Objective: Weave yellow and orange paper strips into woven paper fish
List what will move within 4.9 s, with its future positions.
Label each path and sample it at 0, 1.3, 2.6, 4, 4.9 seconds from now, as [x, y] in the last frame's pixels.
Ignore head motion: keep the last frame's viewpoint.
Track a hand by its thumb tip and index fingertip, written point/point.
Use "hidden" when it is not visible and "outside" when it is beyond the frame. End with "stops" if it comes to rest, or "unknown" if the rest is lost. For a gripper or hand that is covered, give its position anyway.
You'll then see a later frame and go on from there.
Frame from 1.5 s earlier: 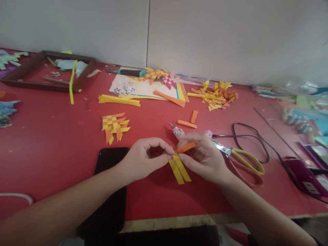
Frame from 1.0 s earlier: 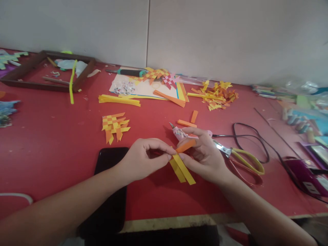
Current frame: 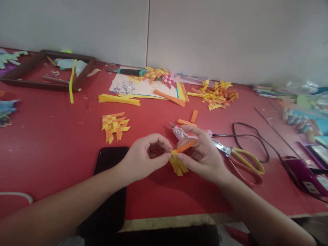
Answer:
left hand: [171, 154]/[169, 151] [171, 150]/[168, 148] [176, 160]/[173, 153] [176, 157]/[172, 152] [168, 142]/[170, 140]
right hand: [177, 154]/[181, 128] [177, 157]/[181, 130] [180, 153]/[180, 160] [177, 155]/[179, 162] [177, 156]/[182, 163]

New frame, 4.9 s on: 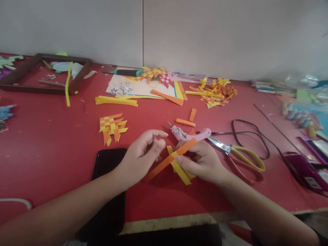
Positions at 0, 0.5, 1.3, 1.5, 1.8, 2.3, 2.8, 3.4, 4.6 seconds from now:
orange and yellow paper strip weave: [175, 156] [175, 159] [176, 158] [176, 158] [175, 160] [174, 163] [173, 164] [161, 141] [164, 143]
pink hot glue gun: [187, 137] [187, 137] [187, 137] [187, 137] [187, 137] [187, 137] [187, 137] [189, 140] [200, 150]
left hand: [166, 142]/[168, 140] [154, 130]/[150, 147] [173, 155]/[167, 152] [173, 155]/[167, 152] [172, 157]/[165, 152] [170, 160]/[165, 151] [174, 166]/[167, 155] [160, 140]/[148, 139] [159, 143]/[147, 141]
right hand: [176, 156]/[181, 163] [175, 158]/[181, 166] [174, 156]/[176, 162] [174, 158]/[177, 162] [179, 155]/[178, 154] [177, 159]/[170, 155] [181, 145]/[181, 147] [203, 142]/[187, 133] [194, 151]/[193, 151]

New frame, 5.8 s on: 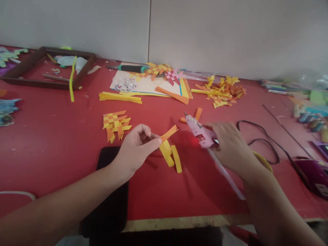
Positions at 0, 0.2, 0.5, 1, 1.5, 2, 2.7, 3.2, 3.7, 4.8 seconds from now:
orange and yellow paper strip weave: [166, 143] [167, 146] [174, 158] [175, 151] [173, 152] [176, 158] [175, 158] [176, 160] [175, 162] [178, 157]
left hand: [162, 140]/[148, 138] [166, 143]/[151, 141] [173, 160]/[160, 149] [172, 148]/[158, 145] [172, 146]/[156, 144] [175, 160]/[162, 152] [176, 160]/[168, 149] [176, 159]/[170, 150] [176, 156]/[169, 149] [176, 155]/[169, 150]
right hand: [210, 142]/[201, 130] [214, 138]/[204, 128] [187, 156]/[182, 148] [179, 156]/[179, 140] [179, 155]/[182, 130] [180, 154]/[175, 156] [181, 153]/[176, 154] [185, 154]/[177, 155] [185, 155]/[176, 157] [178, 161]/[182, 147]

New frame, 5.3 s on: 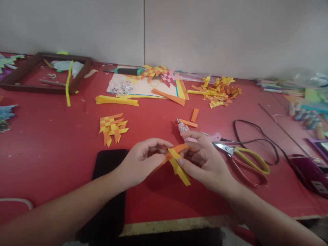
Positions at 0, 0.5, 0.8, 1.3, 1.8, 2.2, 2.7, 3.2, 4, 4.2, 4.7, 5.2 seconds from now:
orange and yellow paper strip weave: [175, 156] [176, 155] [177, 155] [177, 155] [172, 149] [172, 151] [171, 152] stops
left hand: [169, 157]/[173, 149] [175, 158]/[171, 148] [177, 159]/[171, 149] [176, 159]/[172, 154] [174, 153]/[168, 148] [171, 148]/[166, 139] [170, 150]/[164, 139] [170, 150]/[165, 140] [171, 150]/[164, 140] [171, 150]/[164, 141] [170, 150]/[164, 141] [168, 148]/[162, 140]
right hand: [177, 159]/[181, 139] [178, 157]/[183, 131] [176, 156]/[184, 128] [176, 156]/[186, 126] [177, 153]/[188, 124] [176, 154]/[179, 145] [177, 152]/[173, 148] [177, 153]/[175, 152] [178, 152]/[176, 151] [179, 153]/[177, 152] [179, 153]/[178, 153] [176, 155]/[174, 149]

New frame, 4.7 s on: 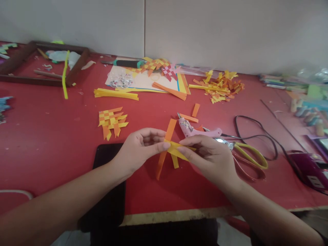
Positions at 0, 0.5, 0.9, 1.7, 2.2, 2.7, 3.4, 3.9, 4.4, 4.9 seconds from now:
orange and yellow paper strip weave: [171, 146] [169, 146] [161, 151] [162, 146] [163, 143] [158, 150] [155, 150] stops
left hand: [171, 144]/[165, 136] [169, 142]/[162, 134] [158, 146]/[155, 128] [157, 168]/[157, 154] [157, 160]/[157, 148] [152, 164]/[149, 160] [150, 160]/[152, 158] [149, 160]/[152, 156] [149, 159]/[151, 157] [149, 160]/[152, 155]
right hand: [179, 147]/[179, 147] [176, 150]/[175, 144] [173, 152]/[170, 143] [177, 159]/[175, 160] [173, 153]/[166, 154] [182, 145]/[178, 146] [165, 158]/[157, 157] [165, 160]/[154, 158] [164, 157]/[156, 152] [164, 157]/[158, 157]

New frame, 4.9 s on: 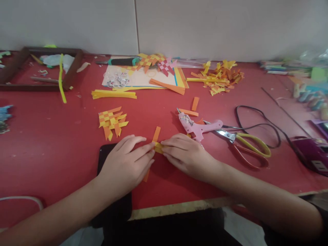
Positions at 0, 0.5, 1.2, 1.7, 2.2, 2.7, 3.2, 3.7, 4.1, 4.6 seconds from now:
orange and yellow paper strip weave: [157, 147] [157, 147] [168, 142] [167, 143] [167, 144] [166, 142] [162, 137] [162, 136] [165, 136] [159, 140]
folded yellow paper strip: [188, 136] [188, 136] [188, 136] [188, 136] [188, 136] [188, 136] [188, 136] [182, 144] [194, 126] [196, 131]
left hand: [152, 157]/[155, 152] [154, 149]/[152, 145] [170, 141]/[165, 145] [167, 137]/[161, 147] [166, 136]/[157, 150] [165, 135]/[160, 147] [163, 133]/[158, 138] [158, 131]/[158, 130] [161, 137]/[160, 130] [146, 145]/[159, 144]
right hand: [167, 153]/[161, 153] [168, 153]/[162, 154] [176, 140]/[174, 137] [177, 139]/[176, 140] [177, 140]/[175, 141] [175, 144]/[174, 144] [188, 135]/[181, 135] [191, 144]/[188, 148] [195, 131]/[197, 131] [193, 137]/[190, 133]

